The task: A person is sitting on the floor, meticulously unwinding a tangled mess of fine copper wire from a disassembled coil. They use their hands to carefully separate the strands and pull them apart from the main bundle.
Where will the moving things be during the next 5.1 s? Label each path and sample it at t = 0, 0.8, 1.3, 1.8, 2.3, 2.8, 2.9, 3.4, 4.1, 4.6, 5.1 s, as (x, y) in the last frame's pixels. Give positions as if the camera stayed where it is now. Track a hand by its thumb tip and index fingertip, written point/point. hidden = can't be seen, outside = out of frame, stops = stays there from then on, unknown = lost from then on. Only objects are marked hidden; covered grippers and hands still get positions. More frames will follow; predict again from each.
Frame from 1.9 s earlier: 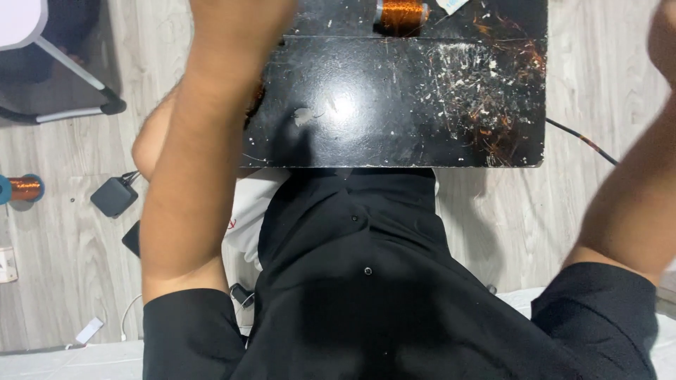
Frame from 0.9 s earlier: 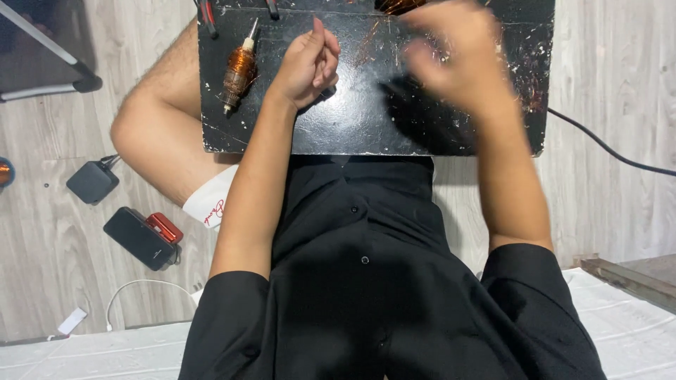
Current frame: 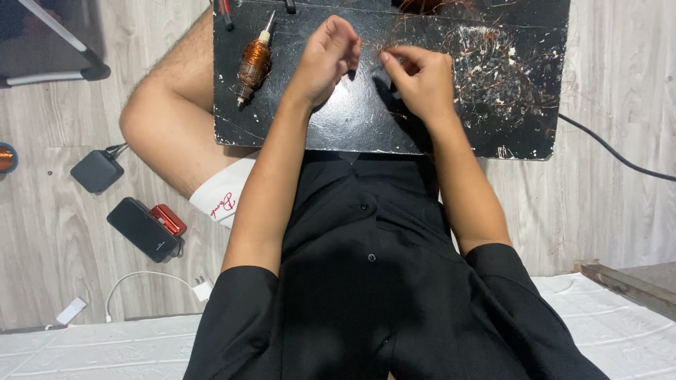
tangled fine copper wire: (396, 37) (393, 40) (398, 38) (404, 37) (401, 40) (400, 34) (399, 36) (430, 39) (398, 43) (405, 36) (390, 45)
left hand: (350, 29)/(355, 37) (380, 58)/(379, 44) (360, 42)/(368, 36) (398, 52)/(399, 51) (376, 39)/(375, 40) (381, 47)/(382, 49) (371, 37)/(375, 42) (338, 21)/(344, 22) (388, 64)/(378, 53) (373, 45)/(368, 39) (378, 54)/(365, 43)
right hand: (385, 55)/(384, 57) (384, 53)/(384, 53) (392, 52)/(392, 57) (405, 50)/(404, 64) (409, 45)/(406, 54) (399, 50)/(397, 54) (406, 48)/(402, 56) (492, 49)/(479, 45) (397, 56)/(392, 51) (406, 49)/(405, 55) (393, 58)/(390, 53)

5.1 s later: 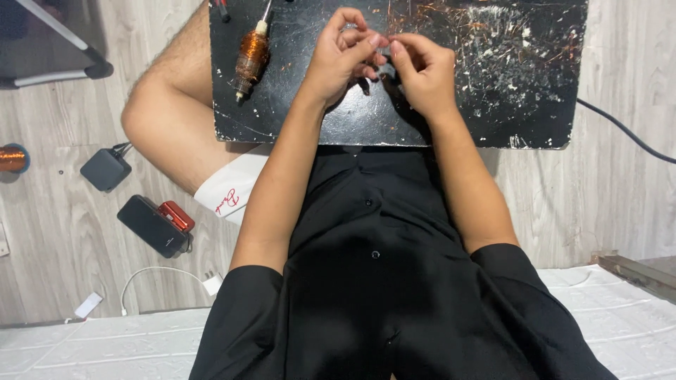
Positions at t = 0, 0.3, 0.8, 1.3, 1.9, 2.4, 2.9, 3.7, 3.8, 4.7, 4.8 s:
tangled fine copper wire: (393, 32) (395, 39) (398, 26) (407, 24) (396, 39) (377, 45) (378, 48) (420, 14) (422, 11) (441, 54) (436, 76)
left hand: (380, 42)/(366, 30) (389, 52)/(386, 48) (382, 36)/(380, 36) (389, 47)/(396, 34) (384, 46)/(383, 43) (372, 39)/(368, 37) (370, 40)/(368, 37) (347, 29)/(342, 29) (350, 34)/(345, 31) (358, 24)/outside (390, 31)/outside
right hand: (396, 45)/(392, 41) (395, 44)/(394, 42) (405, 37)/(404, 26) (402, 40)/(400, 32) (396, 42)/(397, 40) (383, 44)/(379, 47) (381, 44)/(379, 47) (523, 11)/(506, 9) (549, 3)/outside outside outside

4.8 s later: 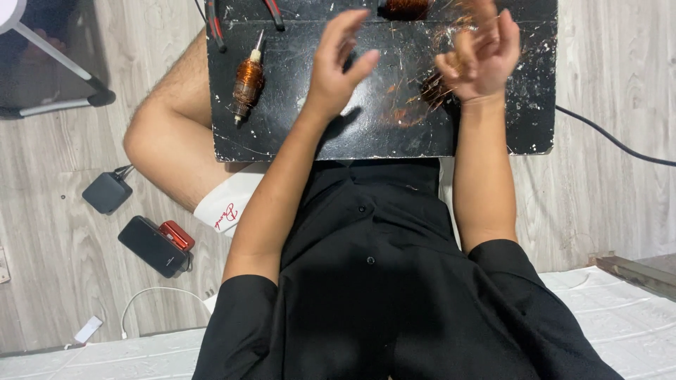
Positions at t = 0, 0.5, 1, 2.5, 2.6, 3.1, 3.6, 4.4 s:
tangled fine copper wire: (423, 90) (401, 96) (391, 67) (405, 61) (405, 65) (391, 87) (399, 75) (392, 63)
left hand: (377, 51)/(367, 11) (370, 51)/(379, 45) (381, 65)/(383, 44) (316, 40)/(314, 31) (322, 43)/(317, 30) (334, 46)/(328, 31) (376, 77)/(388, 61) (369, 51)/(371, 63)
right hand: (506, 12)/outside (431, 32)/(420, 43) (405, 65)/(382, 41) outside (635, 46)/(662, 64) (387, 106)/(382, 75) (402, 59)/(396, 61) (409, 57)/(423, 78)

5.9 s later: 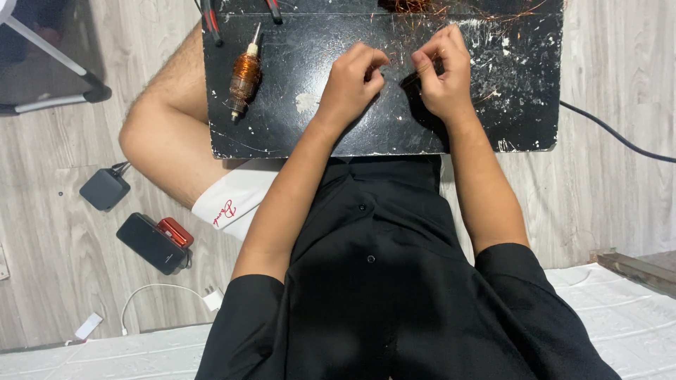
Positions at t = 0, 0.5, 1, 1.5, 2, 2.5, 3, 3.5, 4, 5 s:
tangled fine copper wire: (407, 58) (401, 48) (397, 54) (428, 50) (496, 29) (509, 45) (491, 57) (437, 59) (400, 44) (394, 50)
copper-wound motor armature: (245, 78) (245, 78) (245, 78) (245, 78) (249, 80) (266, 71) stops
left hand: (375, 71)/(386, 65) (381, 66)/(384, 61) (381, 59)/(381, 59) (360, 35)/(365, 40) (304, 21)/(313, 23) (343, 25)/(345, 27) (334, 36)/(328, 27) (346, 52)/(352, 40) (366, 55)/(367, 50) (377, 59)/(378, 58)
right hand: (415, 49)/(421, 61) (405, 69)/(417, 84) (407, 61)/(413, 73) (486, 29)/(477, 44) outside/(652, 52) outside (632, 71)/(646, 52) (462, 68)/(457, 50) (416, 59)/(415, 58) (397, 59)/(405, 59)

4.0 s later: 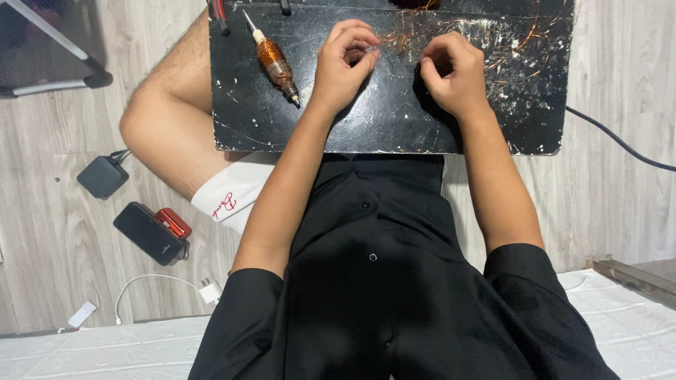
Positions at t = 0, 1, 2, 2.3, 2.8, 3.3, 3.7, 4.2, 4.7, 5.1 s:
tangled fine copper wire: (412, 42) (405, 48) (421, 39) (433, 42) (468, 40) (411, 57) (412, 50) (450, 45) (450, 47) (460, 59)
left hand: (377, 51)/(378, 47) (388, 56)/(389, 55) (361, 36)/(363, 45) (343, 31)/(354, 36) (333, 27)/(346, 29) (372, 36)/(356, 2) (351, 34)/outside (339, 20)/outside (340, 19)/outside (304, 20)/outside
right hand: (427, 58)/(426, 57) (408, 57)/(416, 58) (465, 29)/(459, 23) (548, 19)/(553, 9) (624, 27)/(618, 40) (415, 48)/(425, 26) (439, 29)/(436, 37) (560, 22)/(542, 30) (542, 14)/(538, 32) (552, 18)/(544, 37)

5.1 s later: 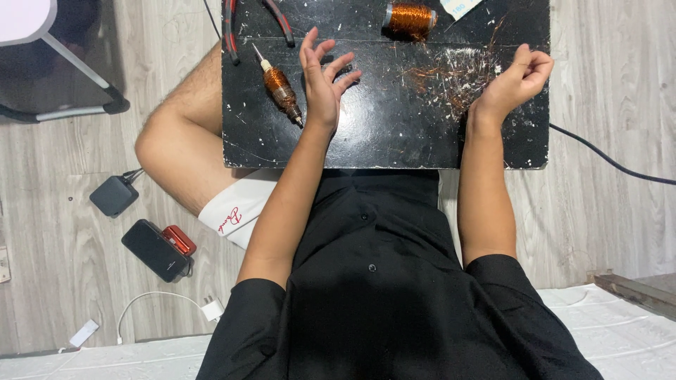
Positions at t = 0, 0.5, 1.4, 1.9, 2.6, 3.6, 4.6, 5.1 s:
tangled fine copper wire: (449, 84) (396, 93) (434, 95) (426, 93) (497, 78) (475, 107) (528, 96) (594, 108)
left hand: (305, 51)/(314, 30) (317, 53)/(318, 23) (396, 86)/(396, 58) (385, 79)/(387, 84) (336, 51)/(345, 60) (335, 50)/(340, 53) (317, 48)/(327, 50) (319, 47)/(329, 50)
right hand: (529, 48)/(524, 64) (374, 108)/(382, 66) (443, 57)/(437, 52) (430, 59)/(424, 65) (623, 79)/(631, 74) (507, 75)/(505, 68) outside unknown

